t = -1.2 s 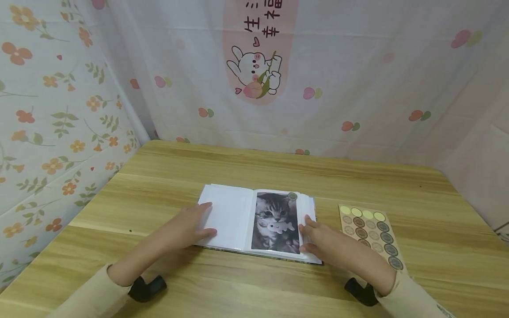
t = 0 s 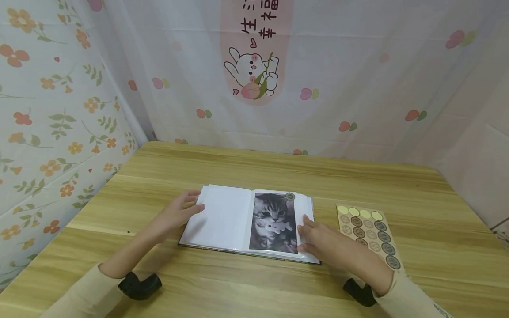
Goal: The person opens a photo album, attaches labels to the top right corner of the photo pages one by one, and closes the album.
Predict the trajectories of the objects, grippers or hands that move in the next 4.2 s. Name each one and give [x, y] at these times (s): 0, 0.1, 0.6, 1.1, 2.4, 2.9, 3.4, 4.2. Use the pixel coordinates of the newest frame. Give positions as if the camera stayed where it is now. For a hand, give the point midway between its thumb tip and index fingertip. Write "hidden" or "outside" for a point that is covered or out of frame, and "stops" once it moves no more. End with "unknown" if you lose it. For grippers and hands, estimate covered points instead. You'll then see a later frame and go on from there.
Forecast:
photo album with painted landscape cover: [250, 223] [250, 223] [250, 222] [250, 222] [250, 218] [263, 218] [274, 220] [278, 221]
left hand: [204, 199] [203, 199] [200, 197] [198, 194] [199, 185] [220, 189] [247, 218] [268, 244]

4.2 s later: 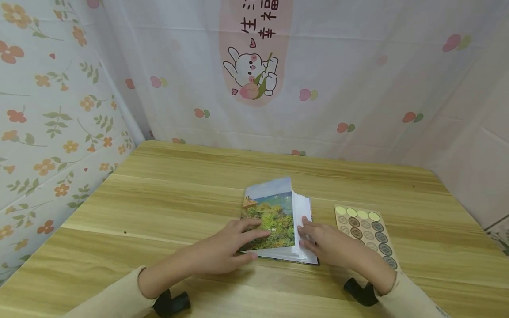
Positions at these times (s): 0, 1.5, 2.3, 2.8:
left hand: [267, 245] [281, 254] [282, 253] [278, 241]

